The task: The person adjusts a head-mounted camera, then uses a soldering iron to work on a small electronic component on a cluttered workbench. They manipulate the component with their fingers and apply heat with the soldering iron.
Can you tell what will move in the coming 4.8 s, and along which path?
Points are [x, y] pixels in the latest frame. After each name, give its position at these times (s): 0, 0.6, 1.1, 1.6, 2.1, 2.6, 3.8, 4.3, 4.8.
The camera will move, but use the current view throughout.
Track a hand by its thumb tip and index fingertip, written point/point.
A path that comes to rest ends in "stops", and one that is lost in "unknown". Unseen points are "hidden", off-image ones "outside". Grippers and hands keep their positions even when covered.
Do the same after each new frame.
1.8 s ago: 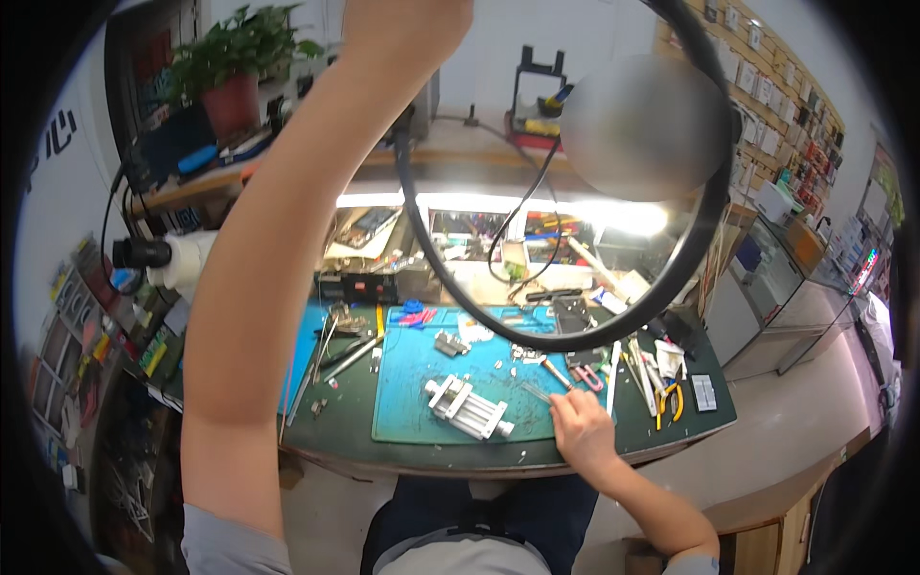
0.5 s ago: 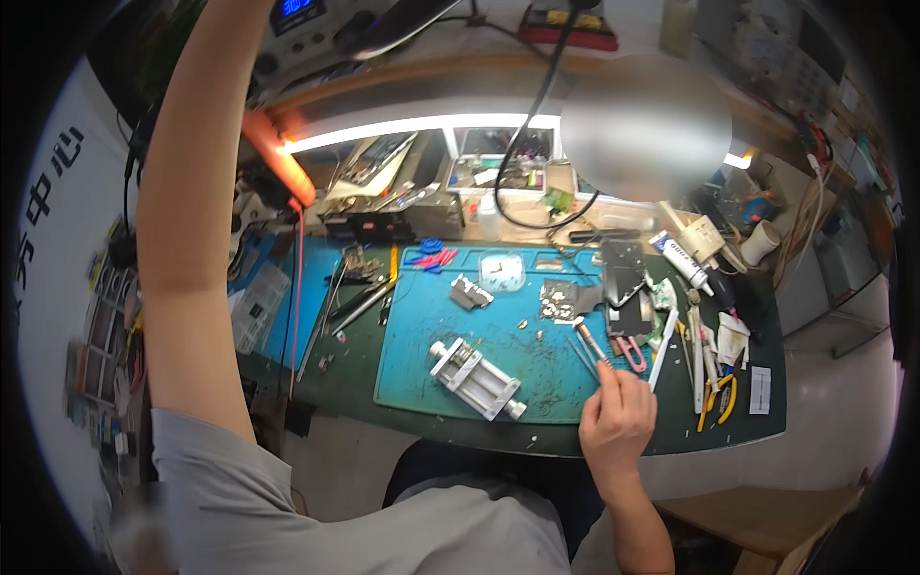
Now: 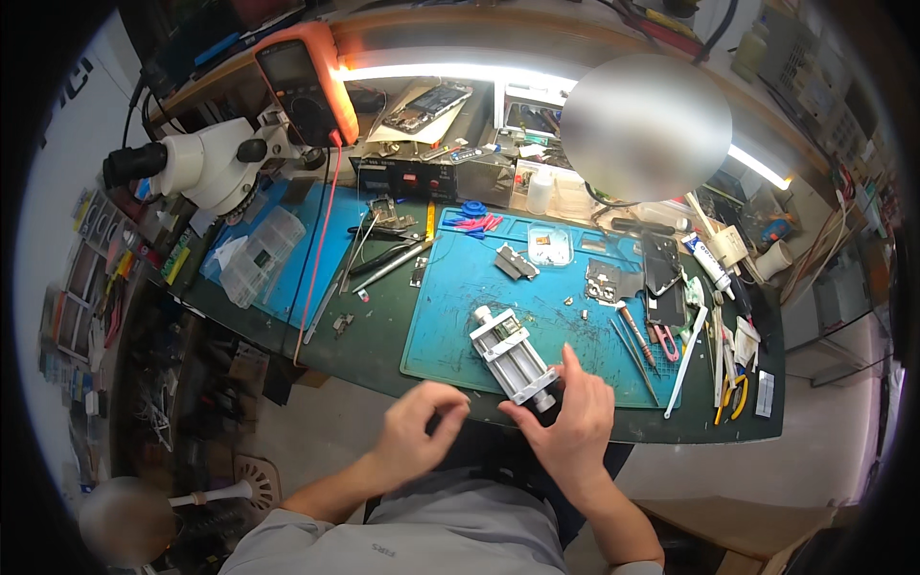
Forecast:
silver metal PCB vise: [512, 358] [493, 356] [496, 335] [492, 320] stops
small green circuit board: [507, 328] [502, 330] [527, 330] [524, 325] [522, 325] stops
metal tweezers: [634, 362] [634, 362] [634, 362] [634, 362] [634, 362] [634, 362] [634, 362] [635, 355] [644, 393]
left hand: [456, 412]/[455, 396] [458, 392]/[469, 377] [447, 344]/[458, 306] [456, 354]/[467, 289] [458, 354]/[467, 291] [457, 355]/[469, 289] [459, 359]/[448, 272] [459, 356]/[449, 271] [465, 357]/[456, 271]
right hand: [501, 409]/[562, 352] [470, 434]/[501, 398] [571, 338]/[570, 315] [538, 346]/[543, 322] [541, 350]/[544, 327] [544, 352]/[546, 320] [640, 289]/[640, 271] [651, 389]/[656, 373] [651, 397]/[672, 367]

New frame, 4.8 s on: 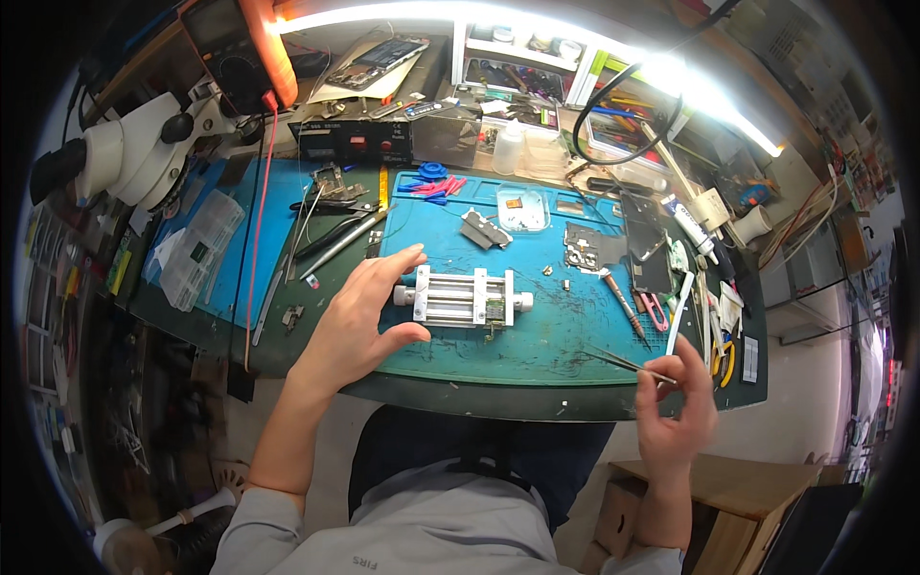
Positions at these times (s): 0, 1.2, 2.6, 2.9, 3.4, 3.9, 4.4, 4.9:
silver metal PCB vise: [463, 298] [463, 298] [470, 279] stops
small green circuit board: [494, 309] [495, 309] [501, 275] [506, 266] stops
metal tweezers: [638, 369] [521, 389] [545, 389] stops
left hand: [434, 345]/[414, 244] [437, 350]/[415, 245] [424, 273]/[423, 240] [426, 260]/[425, 241] stops
right hand: [644, 372]/[668, 341] [516, 385]/[519, 371] [532, 375]/[540, 361] stops

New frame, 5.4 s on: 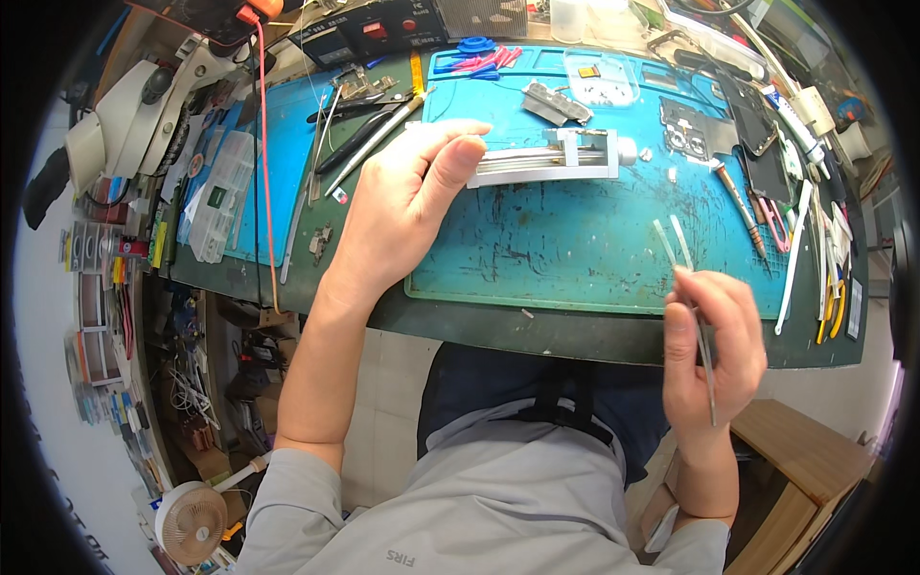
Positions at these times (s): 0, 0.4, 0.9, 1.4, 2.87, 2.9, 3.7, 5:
silver metal PCB vise: [549, 158] [542, 170] [544, 180] [543, 169] [538, 195] [537, 193] [565, 189] [575, 204]
small green circuit board: [592, 141] [589, 158] [588, 173] [592, 155] [582, 206] stops
metal tweezers: [694, 309] [726, 276] [720, 234] [721, 231] hidden hidden hidden hidden
left hand: [477, 140]/[480, 129] [486, 172]/[479, 130] [494, 197]/[480, 131] [487, 166]/[482, 131] [497, 235]/[493, 144] [496, 235]/[493, 145] [560, 199]/[588, 115] [573, 256]/[626, 144]
right hand: [666, 301]/[681, 267] [738, 277]/[730, 236] [736, 288]/[723, 252] [741, 283]/[727, 244] [621, 234]/[613, 180] [616, 238]/[608, 181] [634, 232]/[628, 182] [624, 222]/[625, 178]

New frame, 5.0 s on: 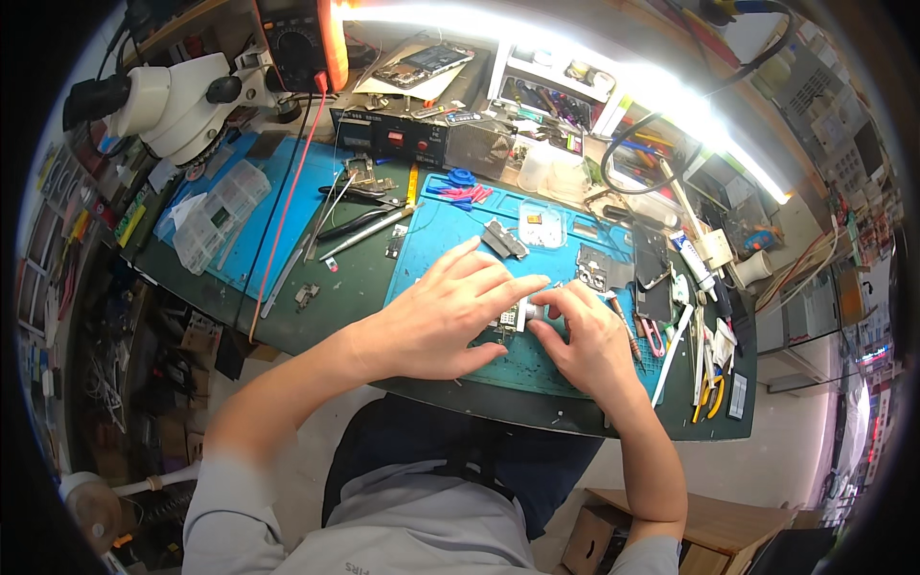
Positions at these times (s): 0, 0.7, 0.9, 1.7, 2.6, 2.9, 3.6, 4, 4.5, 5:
silver metal PCB vise: [503, 313] [483, 300] [486, 298] [303, 271] [253, 243] stops
small green circuit board: [507, 319] [558, 351] [554, 335] [553, 341] [508, 336] [508, 336] [504, 312] [502, 312] [500, 319] [504, 319]
metal tweezers: hidden hidden hidden hidden [604, 351] [668, 341] hidden hidden hidden hidden
left hand: [494, 348]/[546, 279] [454, 336]/[479, 242] [443, 327]/[459, 250] [285, 313]/[264, 263] [237, 286]/[221, 258] [474, 359]/[504, 316] [490, 323]/[519, 279] [491, 324]/[518, 277] [490, 336]/[523, 286] [492, 337]/[527, 288]
right hand: [534, 330]/[540, 299] [560, 345]/[558, 343] [556, 331]/[558, 329] [558, 327]/[559, 330] [607, 384]/[612, 356] [665, 369]/[672, 350] [587, 321]/[597, 311] [589, 306]/[588, 292] [620, 288]/[617, 275] [619, 287]/[616, 275]

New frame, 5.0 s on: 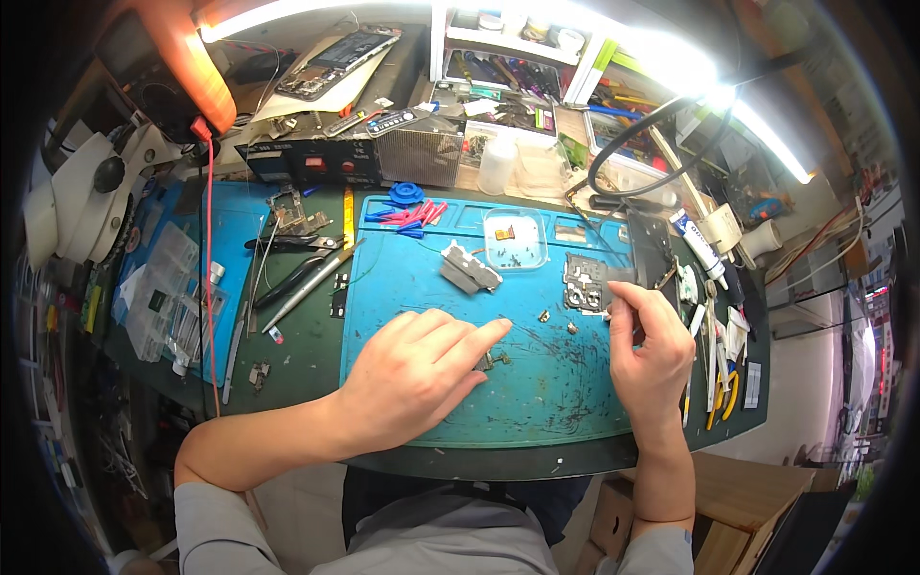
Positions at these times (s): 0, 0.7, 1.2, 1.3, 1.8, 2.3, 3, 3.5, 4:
left hand: [475, 380]/[507, 325] [514, 372]/[526, 318] [523, 344]/[532, 290] [523, 342]/[532, 286] [520, 339]/[525, 280] [511, 343]/[520, 284] [499, 345]/[515, 284] [498, 328]/[509, 269] [491, 324]/[503, 265]
right hand: [619, 300]/[615, 287] [649, 300]/[643, 272] unknown

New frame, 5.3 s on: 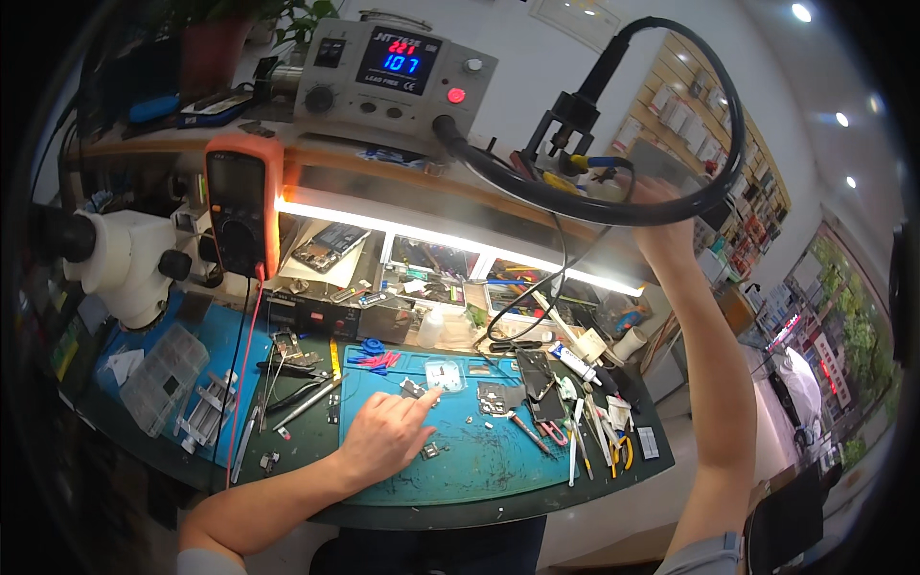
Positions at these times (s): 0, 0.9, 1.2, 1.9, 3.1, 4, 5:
soldering iron with yellow and blue handle: [589, 162] [589, 162] [589, 162] [589, 162] [589, 162] [684, 204] [639, 426]
left hand: [429, 432]/[438, 393] [428, 432]/[440, 398] [428, 434]/[441, 397] [422, 432]/[440, 397] [424, 436]/[443, 399] [420, 433]/[437, 393] [437, 326]/[444, 323]
right hand: [633, 199]/[622, 189] [620, 193]/[627, 190] [616, 194]/[619, 185] [546, 204]/[546, 208] [573, 202]/[569, 191] [700, 193]/[684, 200] [651, 396]/[636, 414]

